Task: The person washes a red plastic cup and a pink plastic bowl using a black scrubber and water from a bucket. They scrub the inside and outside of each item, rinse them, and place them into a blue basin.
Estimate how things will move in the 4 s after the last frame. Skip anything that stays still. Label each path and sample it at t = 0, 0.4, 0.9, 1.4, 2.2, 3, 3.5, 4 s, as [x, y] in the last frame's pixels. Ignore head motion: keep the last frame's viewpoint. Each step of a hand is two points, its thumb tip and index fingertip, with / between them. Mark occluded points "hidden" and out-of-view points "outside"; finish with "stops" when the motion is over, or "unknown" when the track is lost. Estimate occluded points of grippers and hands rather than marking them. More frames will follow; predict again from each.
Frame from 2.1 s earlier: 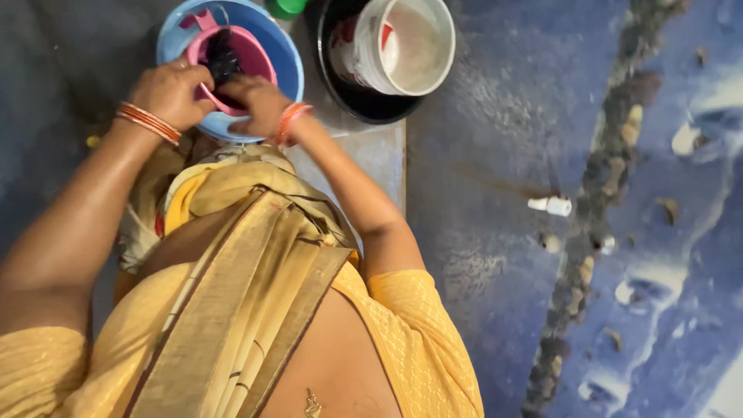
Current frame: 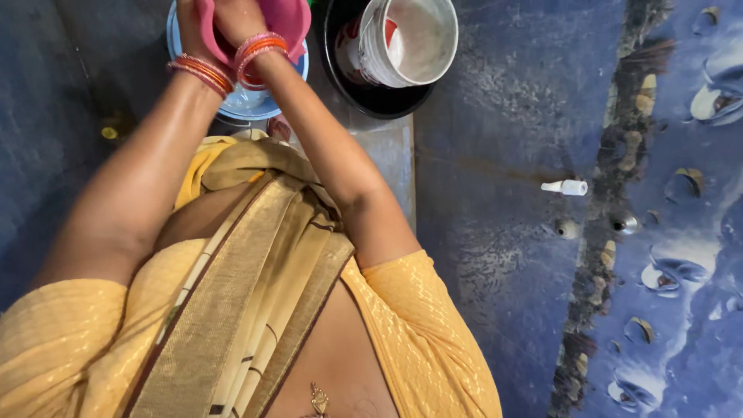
pink plastic mug: [258, 21] [267, 21] [267, 13] [273, 10] stops
right hand: outside outside/[222, 1] outside outside [260, 25]/[266, 20] [246, 10]/[253, 8] [237, 5]/outside outside

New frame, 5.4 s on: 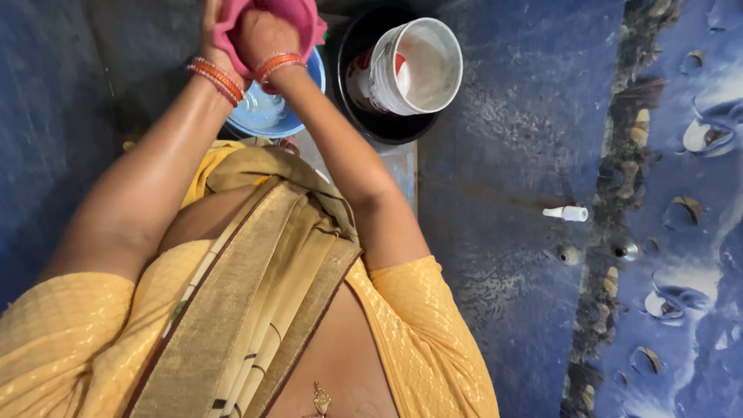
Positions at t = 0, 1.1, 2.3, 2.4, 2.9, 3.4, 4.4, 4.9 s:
pink plastic mug: [268, 28] [264, 4] [236, 16] [245, 32] [235, 34] [251, 23] hidden hidden
black scrubber: [246, 14] [234, 0] [218, 27] [227, 42] [217, 32] [235, 37] [226, 50] [223, 56]
left hand: [221, 4]/outside outside outside outside/[218, 7] outside/[214, 8] outside/[233, 8] unknown
right hand: [244, 25]/[248, 24] [239, 30]/[233, 15] [231, 53]/[226, 39] [229, 51]/[224, 38] [234, 59]/[226, 42] [234, 41]/[229, 21] [227, 61]/[228, 59] [227, 62]/[224, 52]

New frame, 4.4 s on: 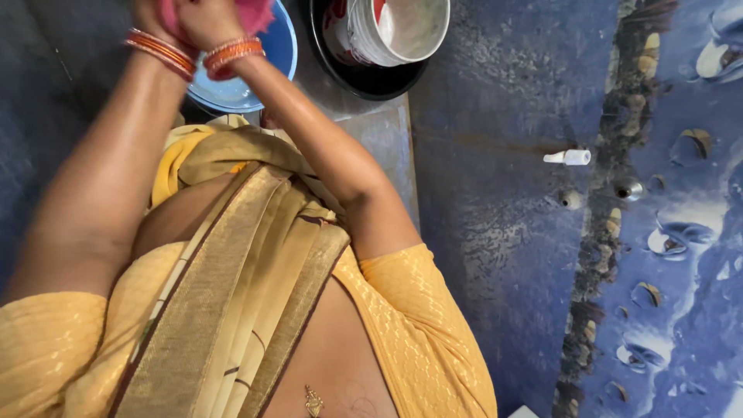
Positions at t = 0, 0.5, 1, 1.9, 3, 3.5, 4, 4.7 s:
pink plastic mug: hidden hidden hidden outside hidden outside [243, 3] outside
black scrubber: [182, 13] [179, 20] [178, 4] outside outside outside hidden hidden
right hand: [185, 26]/[186, 23] [184, 27]/[179, 15] [177, 11]/outside outside [178, 9]/outside [187, 9]/outside [190, 3]/outside [179, 9]/outside

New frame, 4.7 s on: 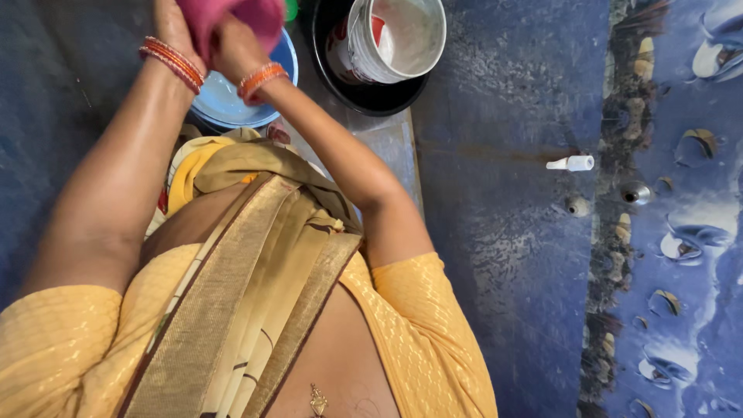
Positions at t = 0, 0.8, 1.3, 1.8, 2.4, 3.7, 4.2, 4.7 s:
pink plastic mug: [232, 23] [233, 8] [230, 6] outside [242, 16] [233, 21] [218, 9] [214, 7]
black scrubber: hidden [208, 8] [208, 2] [243, 12] [211, 19] [209, 33] [198, 17] [194, 14]
right hand: [203, 41]/[195, 18] [209, 35]/[201, 11] [223, 58]/[209, 30] [231, 15]/outside [202, 29]/[190, 7] [209, 47]/[202, 28] [211, 55]/[198, 35] [211, 50]/[198, 24]

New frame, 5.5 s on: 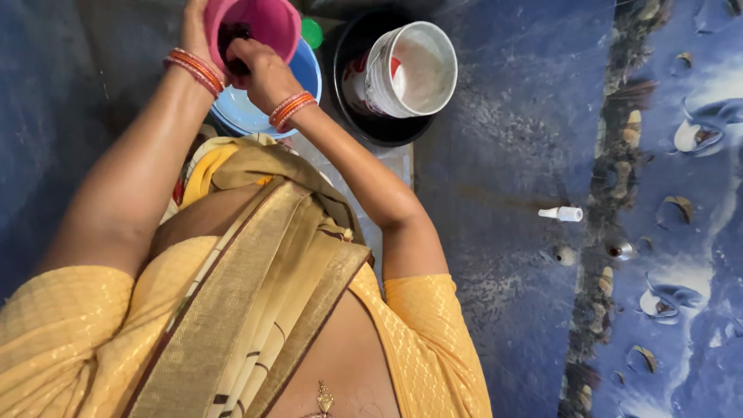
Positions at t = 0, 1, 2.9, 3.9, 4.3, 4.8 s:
pink plastic mug: [253, 34] [255, 28] [266, 49] [251, 46] [270, 53] [273, 46]
black scrubber: [234, 43] [233, 40] [309, 43] [288, 12] outside outside
left hand: outside/[244, 5] outside [240, 49]/[231, 31] [222, 17]/[225, 33] [259, 17]/[258, 32] [252, 10]/[256, 25]
right hand: [239, 74]/[232, 53] [241, 48]/[231, 32] [282, 40]/[286, 31] outside outside outside

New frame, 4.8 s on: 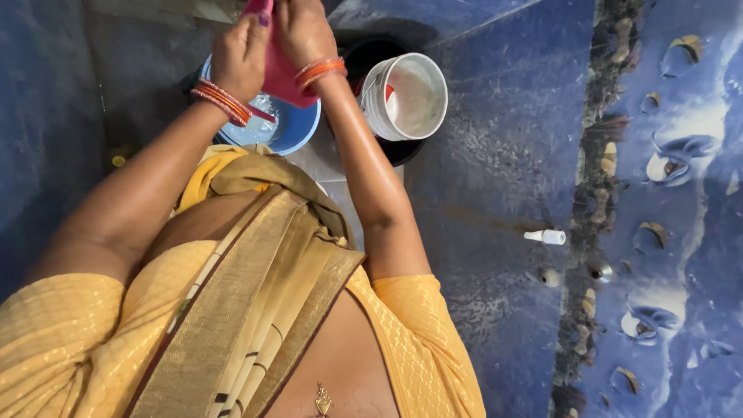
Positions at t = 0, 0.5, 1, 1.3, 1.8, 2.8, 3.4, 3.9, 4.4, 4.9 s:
pink plastic mug: [276, 58] [276, 61] [270, 64] [269, 63] [270, 60] [270, 44] [279, 56] [279, 58] [279, 53] [263, 38]
black scrubber: [274, 12] [275, 13] [275, 14] [278, 12] [288, 13] [258, 28] [286, 11] [296, 19] [287, 15] [277, 12]
left hand: [260, 23]/[262, 38] [258, 24]/[260, 33] [251, 17]/[252, 29] [255, 22]/[253, 38] [255, 11]/[245, 33] [237, 4]/[250, 23] [259, 11]/[255, 43] [263, 18]/[253, 47] [269, 29]/[255, 54] [254, 28]/[257, 55]
right hand: outside [282, 6]/outside [278, 19]/[279, 7] [277, 18]/[279, 6] [281, 28]/[292, 13] [259, 54]/[257, 31] [280, 6]/outside [282, 2]/outside unknown

